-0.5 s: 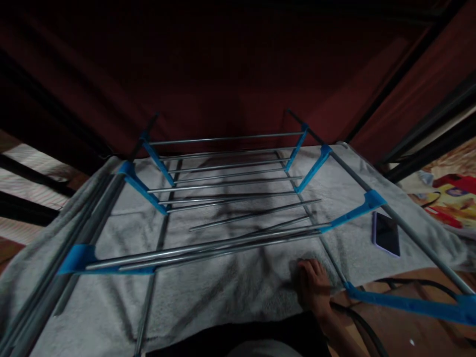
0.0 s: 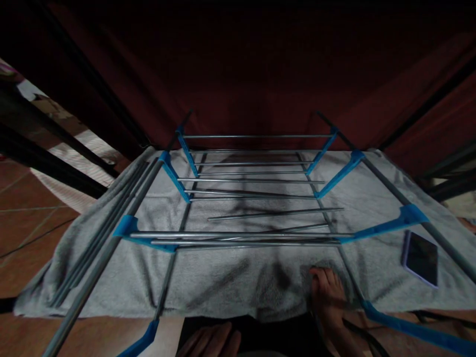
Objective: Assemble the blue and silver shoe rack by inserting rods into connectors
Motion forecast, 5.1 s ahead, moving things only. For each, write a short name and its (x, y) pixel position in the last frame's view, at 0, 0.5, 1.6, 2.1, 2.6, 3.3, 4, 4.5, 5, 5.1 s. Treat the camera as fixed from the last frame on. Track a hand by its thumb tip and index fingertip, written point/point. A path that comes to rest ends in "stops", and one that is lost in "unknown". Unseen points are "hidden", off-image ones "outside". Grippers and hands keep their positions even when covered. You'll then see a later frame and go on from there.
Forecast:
blue and silver shoe rack frame: (254, 201) (254, 201) (254, 190) (253, 192) (253, 196) (254, 190) (254, 191) stops
right hand: (316, 278)/(310, 274) (336, 244)/(327, 234) (332, 178)/(333, 175) (332, 178)/(334, 174) (331, 178)/(333, 176) stops

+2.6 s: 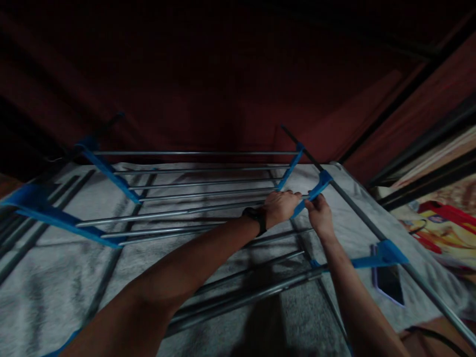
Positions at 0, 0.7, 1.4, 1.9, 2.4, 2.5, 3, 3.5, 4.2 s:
left hand: (296, 204)/(301, 202) (292, 203)/(300, 198) (293, 202)/(299, 201) (279, 233)/(284, 234) (260, 224)/(265, 223) (260, 225)/(266, 221) (263, 224)/(269, 223) (265, 229)/(273, 224) (268, 221)/(274, 218)

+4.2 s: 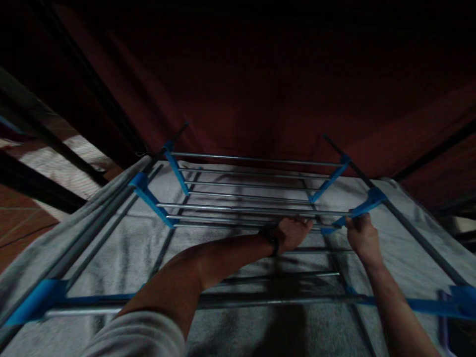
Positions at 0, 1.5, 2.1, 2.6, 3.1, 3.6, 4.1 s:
blue and silver shoe rack frame: (251, 228) (250, 221) (248, 220) (247, 219) (246, 219) (247, 218) (246, 225)
left hand: (300, 230)/(306, 227) (310, 229)/(317, 226) (314, 223)/(323, 223) (313, 223)/(322, 223) (314, 224)/(323, 223) (314, 223)/(319, 224) (313, 226)/(318, 226)
right hand: (344, 219)/(347, 216) (331, 225)/(333, 218) (332, 224)/(333, 218) (332, 223)/(333, 219) (334, 226)/(332, 221) (333, 225)/(331, 220) (331, 227)/(329, 223)

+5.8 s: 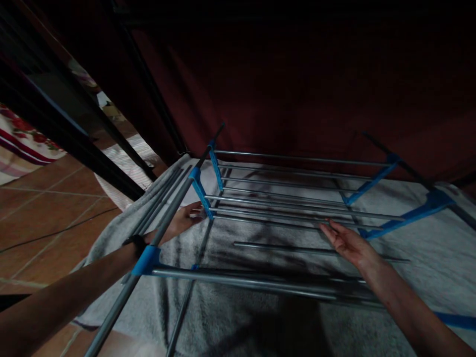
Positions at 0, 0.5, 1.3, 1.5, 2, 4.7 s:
left hand: (208, 220)/(206, 210) (218, 214)/(215, 210) (217, 214)/(215, 210) (218, 214)/(216, 210) (217, 210)/(216, 209) (224, 213)/(215, 216)
right hand: (329, 226)/(331, 221) (330, 227)/(333, 221) (331, 229)/(333, 222) (330, 229)/(333, 223) (340, 239)/(341, 235) (336, 261)/(324, 256)

